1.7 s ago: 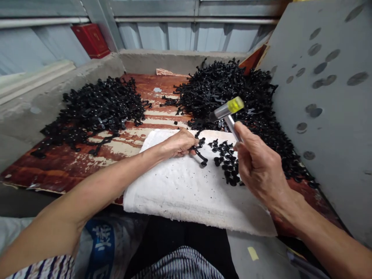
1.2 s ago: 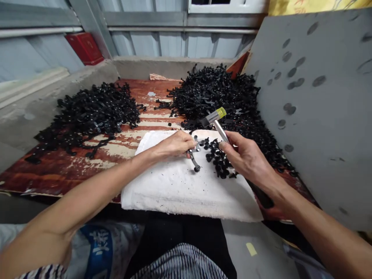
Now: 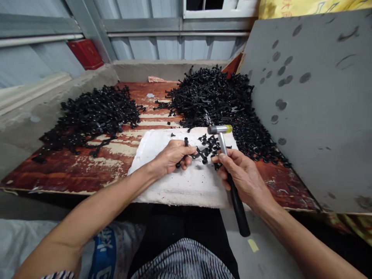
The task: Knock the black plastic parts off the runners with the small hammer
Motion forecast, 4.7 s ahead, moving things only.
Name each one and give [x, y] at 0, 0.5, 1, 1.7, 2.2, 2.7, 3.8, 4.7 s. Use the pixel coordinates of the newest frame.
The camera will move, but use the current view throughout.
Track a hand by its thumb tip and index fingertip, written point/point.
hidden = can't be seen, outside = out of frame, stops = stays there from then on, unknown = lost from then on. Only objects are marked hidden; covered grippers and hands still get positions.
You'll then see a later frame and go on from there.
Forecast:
small hammer with yellow tip: [229, 172] [242, 180] [241, 180] [239, 161] [248, 154] [234, 155] [239, 149] [238, 152]
black plastic scissor linkage: [194, 153] [194, 148] [195, 149] [196, 146] [196, 145] [196, 144] [196, 145] [196, 148]
left hand: [197, 149]/[195, 153] [198, 146]/[195, 146] stops
right hand: [217, 153]/[219, 159] [234, 161]/[237, 163] [234, 162]/[236, 163] [237, 164]/[228, 146] [244, 159]/[235, 136] [238, 159]/[226, 141] [241, 154]/[228, 137] [237, 160]/[224, 143]

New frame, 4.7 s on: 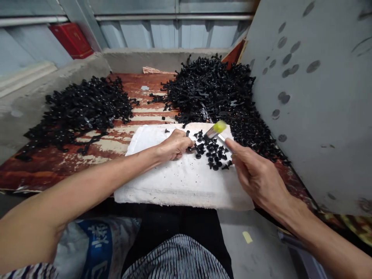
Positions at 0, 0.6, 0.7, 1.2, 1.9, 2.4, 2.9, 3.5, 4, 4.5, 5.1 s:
small hammer with yellow tip: [234, 150] [259, 166] [260, 166] [260, 161] [262, 154] [263, 157] [265, 168] [265, 169] [265, 170] [277, 192] [232, 218]
black plastic scissor linkage: [189, 145] [93, 70] hidden hidden hidden hidden hidden hidden hidden hidden hidden
black plastic scissor linkage: hidden hidden hidden hidden hidden [185, 106] [187, 115] [189, 127] [182, 118] [198, 161] [203, 187]
left hand: [194, 146]/[189, 140] [114, 84]/[106, 74] [124, 92]/[120, 86] [176, 132]/[180, 133] [195, 95]/[185, 87] [184, 106]/[187, 105] unknown
right hand: [233, 159]/[219, 140] [252, 144]/[250, 143] [252, 144]/[249, 144] [252, 147]/[249, 143] [255, 144]/[249, 144] [257, 146]/[251, 143] [255, 150]/[253, 145] [256, 151]/[254, 146] [258, 151]/[256, 148] [266, 167]/[262, 164] [215, 203]/[217, 211]

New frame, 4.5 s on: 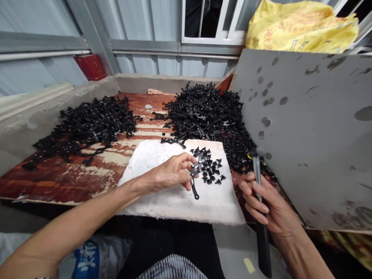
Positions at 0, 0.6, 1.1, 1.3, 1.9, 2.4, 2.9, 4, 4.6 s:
small hammer with yellow tip: [260, 205] [222, 229] [223, 227] [227, 231] [227, 230] [230, 230] [222, 223] stops
black plastic scissor linkage: [194, 175] [197, 199] [192, 181] [191, 178] [193, 176] [189, 182] [178, 177] stops
left hand: [193, 180]/[197, 168] [204, 214]/[196, 202] [200, 174]/[194, 182] [199, 168]/[193, 178] [199, 166]/[193, 175] [197, 173]/[189, 181] [185, 169]/[180, 179] stops
right hand: [250, 182]/[248, 179] [207, 214]/[210, 223] [210, 212]/[211, 219] [217, 214]/[219, 223] [217, 217]/[220, 227] [220, 218]/[222, 227] [216, 211]/[213, 205] stops

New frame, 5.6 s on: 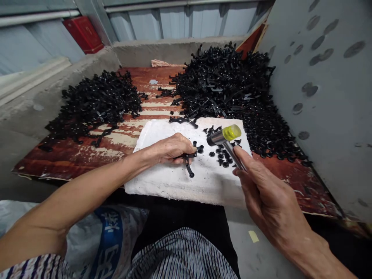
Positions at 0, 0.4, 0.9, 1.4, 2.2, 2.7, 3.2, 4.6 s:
small hammer with yellow tip: [243, 169] [235, 157] [250, 153] [237, 164] [239, 174] [237, 174] [255, 198] [256, 174]
black plastic scissor linkage: [188, 157] [188, 157] [188, 157] [188, 159] [207, 168] [211, 164] [203, 152] [204, 150]
left hand: [195, 151]/[191, 158] [195, 151]/[191, 157] [197, 152]/[190, 158] [197, 153]/[189, 161] [203, 159]/[193, 151] [213, 158]/[208, 160] [206, 147]/[202, 148] [207, 147]/[203, 146]
right hand: [245, 177]/[235, 147] [240, 167]/[222, 143] [243, 164]/[230, 134] [235, 171]/[219, 148] [222, 159]/[230, 164] [224, 159]/[229, 165] [245, 179]/[237, 179] [252, 177]/[244, 153]

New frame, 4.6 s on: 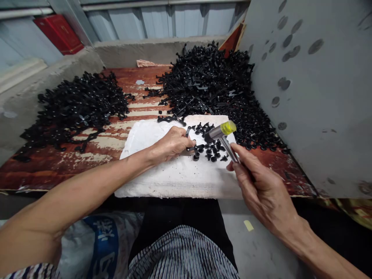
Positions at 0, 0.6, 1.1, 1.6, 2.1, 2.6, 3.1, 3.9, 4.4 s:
small hammer with yellow tip: [238, 164] [239, 159] [236, 165] [245, 181] [247, 181] [246, 181] [244, 180] [225, 137] [227, 143]
black plastic scissor linkage: [192, 146] [191, 147] [189, 146] [189, 147] [189, 138] stops
left hand: [195, 143]/[190, 143] [195, 144]/[191, 143] [192, 140]/[189, 145] [192, 141]/[189, 147] [191, 131]/[188, 135] [192, 132]/[189, 136] [190, 131]/[186, 136] stops
right hand: [235, 168]/[227, 146] [237, 168]/[219, 144] [235, 170]/[222, 149] [242, 170]/[238, 154] [242, 169]/[240, 156] [242, 168]/[240, 155] [239, 170]/[234, 155] [225, 139]/[213, 122] unknown

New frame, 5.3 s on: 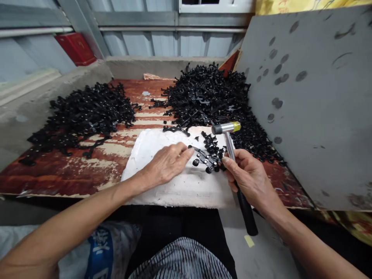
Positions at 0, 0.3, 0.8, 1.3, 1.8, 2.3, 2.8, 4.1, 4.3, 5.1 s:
small hammer with yellow tip: [235, 168] [226, 175] [246, 190] [246, 188] [245, 187] [246, 187] [245, 186] [245, 187] [246, 187] [239, 144]
left hand: [192, 153]/[186, 160] [205, 158]/[199, 166] [203, 150]/[195, 153] [199, 147]/[195, 152] [208, 153]/[198, 155] [202, 148]/[197, 153] [198, 148]/[196, 153] [199, 150]/[193, 152] stops
right hand: [220, 156]/[224, 161] [216, 162]/[219, 168] [237, 172]/[235, 178] [237, 172]/[236, 178] [236, 171]/[236, 179] [236, 171]/[237, 179] [237, 171]/[237, 179] [238, 173]/[236, 177] [239, 170]/[233, 165] [239, 154]/[227, 134]

